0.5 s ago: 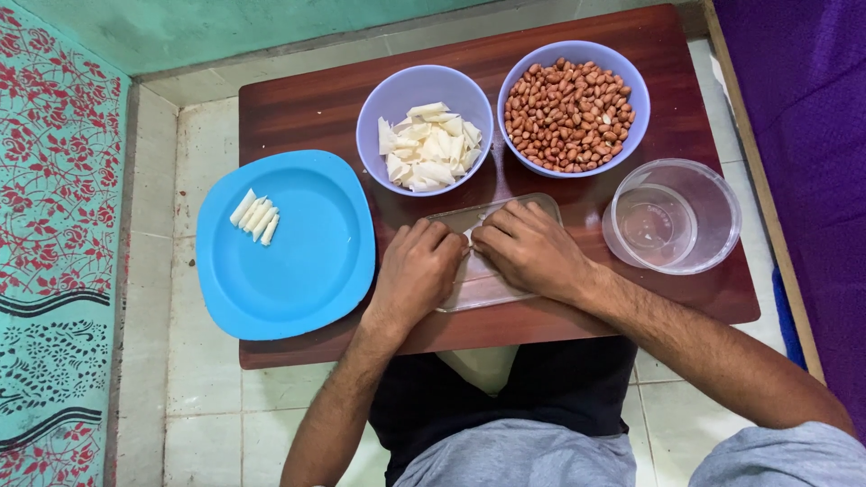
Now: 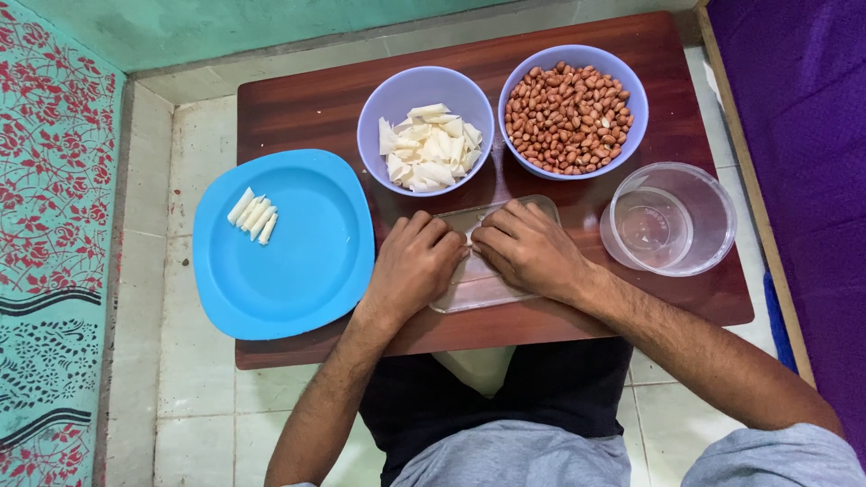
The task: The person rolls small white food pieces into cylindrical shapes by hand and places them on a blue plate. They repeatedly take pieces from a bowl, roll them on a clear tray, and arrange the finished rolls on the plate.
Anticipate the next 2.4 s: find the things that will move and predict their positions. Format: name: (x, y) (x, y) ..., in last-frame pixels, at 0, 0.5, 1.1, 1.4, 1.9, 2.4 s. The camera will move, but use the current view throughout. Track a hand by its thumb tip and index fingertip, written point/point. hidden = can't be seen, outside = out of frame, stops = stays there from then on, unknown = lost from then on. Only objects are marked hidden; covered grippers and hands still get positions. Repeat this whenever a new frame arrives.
left hand: (466, 246)/(454, 251) (462, 243)/(451, 252) (469, 243)/(455, 249) (464, 242)/(450, 244) (470, 252)/(470, 252) (475, 255)/(475, 253)

